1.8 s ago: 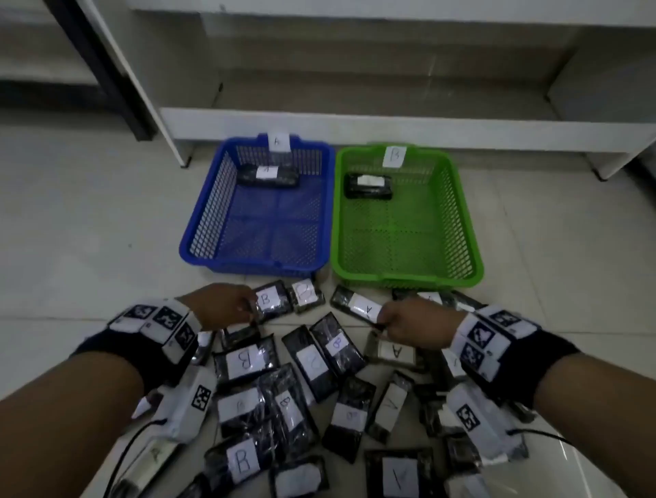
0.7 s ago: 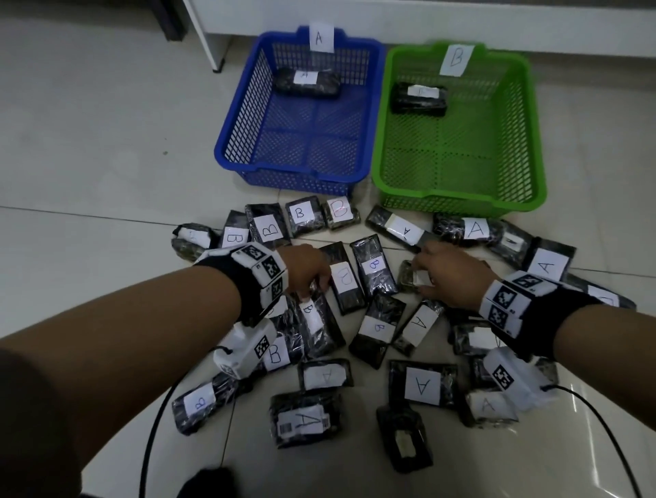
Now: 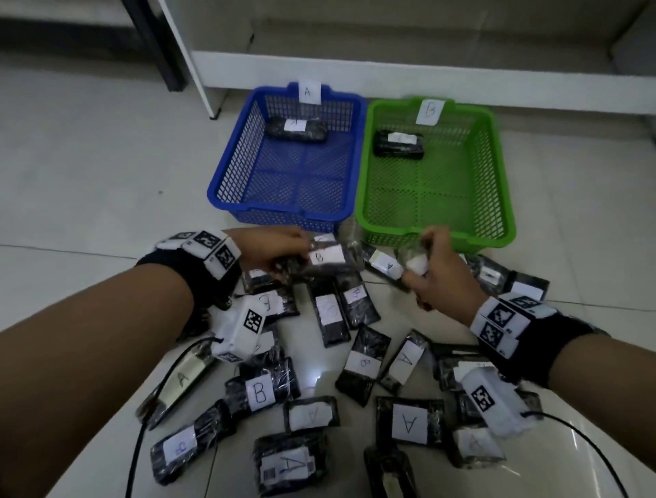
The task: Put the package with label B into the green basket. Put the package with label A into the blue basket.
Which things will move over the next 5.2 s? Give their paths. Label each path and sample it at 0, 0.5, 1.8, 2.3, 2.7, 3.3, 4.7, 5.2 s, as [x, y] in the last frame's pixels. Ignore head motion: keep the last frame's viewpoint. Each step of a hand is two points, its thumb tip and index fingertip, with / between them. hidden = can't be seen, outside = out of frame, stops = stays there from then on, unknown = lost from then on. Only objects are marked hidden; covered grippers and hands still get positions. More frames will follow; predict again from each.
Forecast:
shiny black package labeled B: [326, 257] [415, 197] [423, 215] stops
silvery package labeled A: [415, 260] [500, 201] [292, 197] [293, 206] stops
black package labeled B: [254, 264] [254, 264] [254, 264] [254, 264] [254, 264] [252, 273] [407, 180] [410, 189]
black package labeled B: [269, 303] [269, 303] [269, 303] [269, 303] [269, 303] [266, 311] [465, 161] [450, 190]
left hand: [311, 254]/[312, 254] [397, 197]/[392, 190] [258, 225]/[257, 222] [258, 220]/[262, 216] [231, 245]/[220, 242] [251, 262]/[254, 244] [396, 175]/[392, 170] [404, 188]/[395, 190]
right hand: [400, 270]/[415, 240] [507, 179]/[546, 178] [302, 186]/[312, 186] [313, 188]/[319, 185] [285, 276]/[287, 264] [275, 319]/[276, 299] [479, 169]/[474, 160] [461, 198]/[455, 193]

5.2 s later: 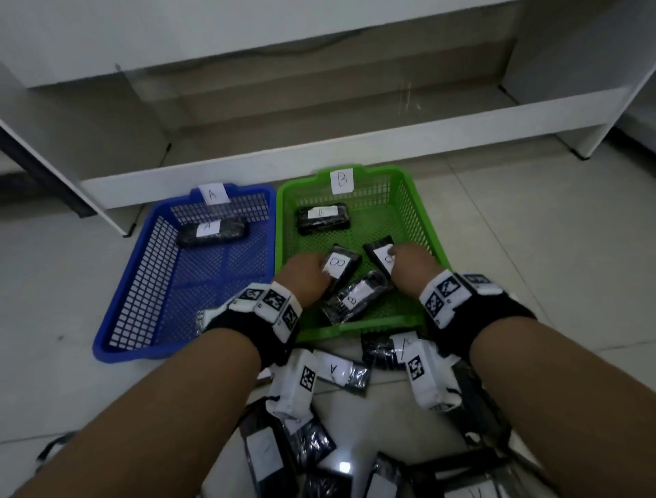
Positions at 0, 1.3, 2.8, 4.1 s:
slim dark package labeled A: [338, 371] [278, 393] [186, 300] [186, 300]
rounded black package labeled A: [395, 349] [376, 369] [203, 319] [240, 283]
small lumpy dark package with white label: hidden [65, 461] [65, 461] [16, 345]
black package labeled B: [130, 437] [130, 437] [130, 437] [138, 394]
left hand: [328, 269]/[322, 271] [265, 424]/[262, 381] [65, 365]/[75, 338] [37, 367]/[18, 323]
right hand: [394, 264]/[390, 256] [398, 411]/[390, 368] [145, 338]/[138, 323] [139, 413]/[148, 376]

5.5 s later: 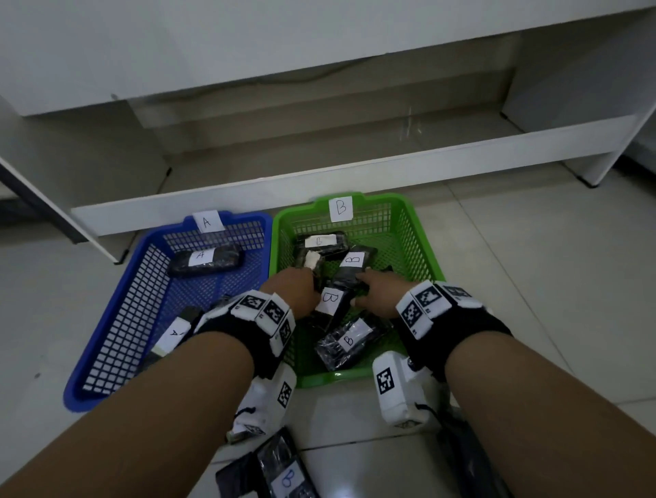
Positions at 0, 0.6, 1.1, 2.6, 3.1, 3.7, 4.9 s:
small black package labeled A: hidden [497, 495] outside [148, 357] [162, 368] [136, 377] [136, 377]
small black package labeled B: hidden outside outside [294, 292] [301, 317] stops
long flat black package labeled B: [239, 481] [239, 481] [239, 481] [239, 481] [239, 481] [239, 481] [296, 279]
long black package with blue letter B: [285, 472] [285, 472] [285, 472] [285, 472] [285, 472] hidden [428, 224]
left hand: [317, 291]/[307, 283] [468, 451]/[501, 416] outside/[439, 475] [138, 377]/[145, 344] [170, 349]/[138, 366] outside/[225, 467] [298, 329]/[266, 280]
right hand: [349, 300]/[352, 277] [548, 438]/[545, 417] outside [304, 301]/[309, 281] [300, 337]/[303, 320] outside/[251, 494] [430, 250]/[439, 226]

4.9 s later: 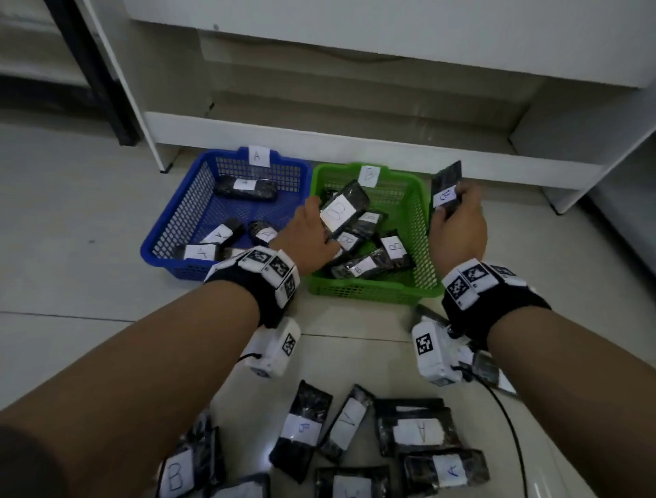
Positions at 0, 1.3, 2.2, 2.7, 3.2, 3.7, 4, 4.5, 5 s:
long flat black package labeled B: [341, 208] [362, 243] stops
long black package with blue letter B: [446, 191] [403, 258] stops
slim dark package labeled A: [349, 424] [349, 424] [299, 279] [181, 209] [206, 219] [200, 226] [197, 230] stops
wide black package labeled A: [417, 431] [417, 431] [364, 311] [269, 196] [260, 205] [256, 226] stops
rounded black package with blue letter B: hidden hidden hidden [57, 380] [57, 380] [57, 380] [57, 380] [18, 410] [40, 392]
squarish black package labeled B: [178, 415] [178, 415] [178, 415] [178, 415] [178, 415] [178, 415] [178, 415] [178, 415] [170, 387]
left hand: [337, 241]/[319, 203] [366, 372]/[371, 346] [294, 270]/[296, 255] [165, 219]/[159, 214] [192, 222]/[189, 219] [203, 227]/[203, 227] [177, 236]/[178, 217] [64, 431]/[71, 399] [67, 403]/[72, 366]
right hand: [444, 207]/[453, 193] [408, 373]/[401, 344] [398, 317]/[384, 302] [288, 229]/[279, 202] [269, 226]/[265, 210] [250, 253]/[260, 244] [257, 232]/[261, 218] [175, 409]/[178, 366] [185, 398]/[183, 371]

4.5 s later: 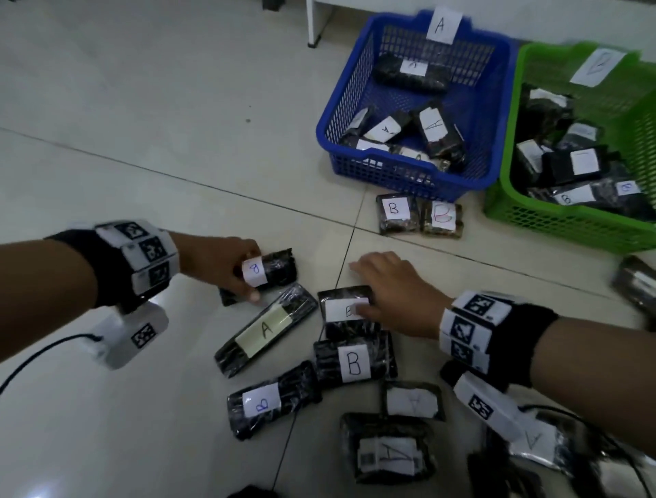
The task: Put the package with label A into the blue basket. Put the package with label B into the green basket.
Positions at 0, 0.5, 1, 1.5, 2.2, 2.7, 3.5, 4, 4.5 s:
rounded black package with blue letter B: [258, 272] [277, 258] [432, 123] [613, 106] [589, 119] [577, 115] stops
squarish black package labeled B: [346, 309] [349, 282] [594, 107] outside [638, 168] stops
black package labeled IN PROGRESS and B: [607, 379] [607, 379] [607, 379] [607, 379] [607, 379] [607, 379] [629, 282] [510, 78] [600, 148]
left hand: [259, 298]/[256, 271] [263, 274]/[266, 242] [399, 158]/[399, 121] [601, 140]/[576, 117] [572, 145]/[572, 112] outside [579, 283]/[589, 261] [484, 119]/[461, 90] [562, 165]/[585, 127]
right hand: [351, 304]/[348, 264] [360, 296]/[357, 270] [607, 131]/[610, 113] outside [638, 190]/[639, 185] outside outside outside outside

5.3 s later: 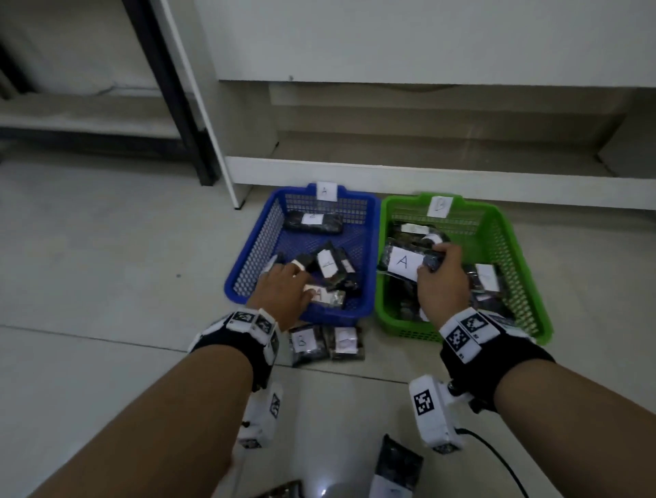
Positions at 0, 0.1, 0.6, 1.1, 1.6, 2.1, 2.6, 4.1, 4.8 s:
flat black package labeled A: [410, 262] [371, 259] [295, 222] [302, 242] [295, 243] stops
small square black package labeled B: [306, 343] [306, 343] [306, 343] [306, 343] [306, 343] [306, 343] [311, 343] [471, 281] [480, 278]
small package with red letter B: [346, 341] [346, 341] [346, 341] [346, 341] [344, 341] [342, 341] [361, 363] [522, 300] [484, 316]
left hand: [312, 287]/[309, 278] [277, 290]/[274, 280] [261, 315]/[271, 308] [252, 308]/[266, 307] [253, 310]/[264, 304] [276, 343]/[284, 331] [298, 356]/[301, 344] [476, 303]/[459, 248] [479, 286]/[461, 269]
right hand: [424, 264]/[434, 250] [380, 262]/[392, 249] [303, 221]/[309, 206] [308, 239]/[317, 239] [283, 266]/[289, 258] [332, 363]/[332, 337] [348, 377]/[360, 337] [529, 296]/[556, 278] [513, 323]/[498, 324]

